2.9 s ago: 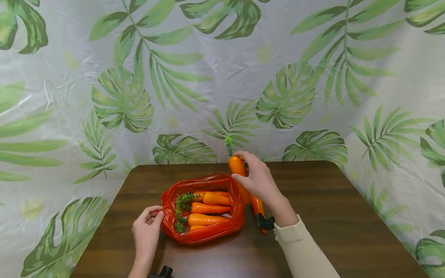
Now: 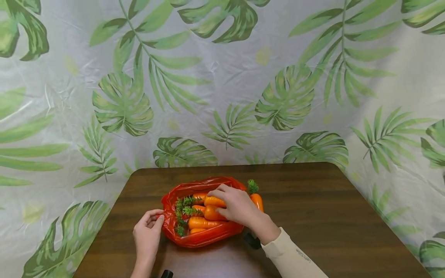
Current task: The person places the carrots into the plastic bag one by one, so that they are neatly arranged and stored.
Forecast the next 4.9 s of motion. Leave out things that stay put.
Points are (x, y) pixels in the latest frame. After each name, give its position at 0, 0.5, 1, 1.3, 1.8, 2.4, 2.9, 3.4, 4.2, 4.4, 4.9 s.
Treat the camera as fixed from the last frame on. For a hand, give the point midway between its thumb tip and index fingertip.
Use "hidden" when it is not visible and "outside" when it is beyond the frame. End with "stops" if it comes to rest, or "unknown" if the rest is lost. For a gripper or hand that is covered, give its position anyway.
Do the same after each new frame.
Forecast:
right hand: (215, 202) (225, 192) (241, 185) (249, 186) (255, 190) (256, 197) (255, 199) (255, 199) (258, 196) (259, 193) (262, 186)

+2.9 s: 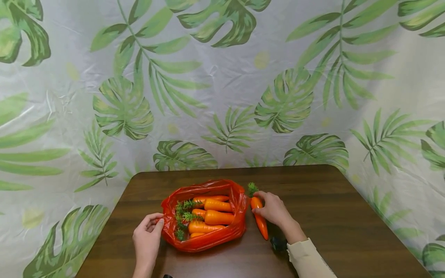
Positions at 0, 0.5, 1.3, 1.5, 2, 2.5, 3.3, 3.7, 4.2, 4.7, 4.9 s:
orange carrot with green top: (259, 215) (258, 214) (260, 213) (262, 211) (263, 203) (262, 198) (263, 185) (256, 177) (231, 182) (214, 197) (211, 206)
right hand: (255, 201) (255, 202) (258, 198) (259, 196) (262, 189) (262, 184) (257, 171) (248, 165) (232, 171) (215, 192) (211, 203)

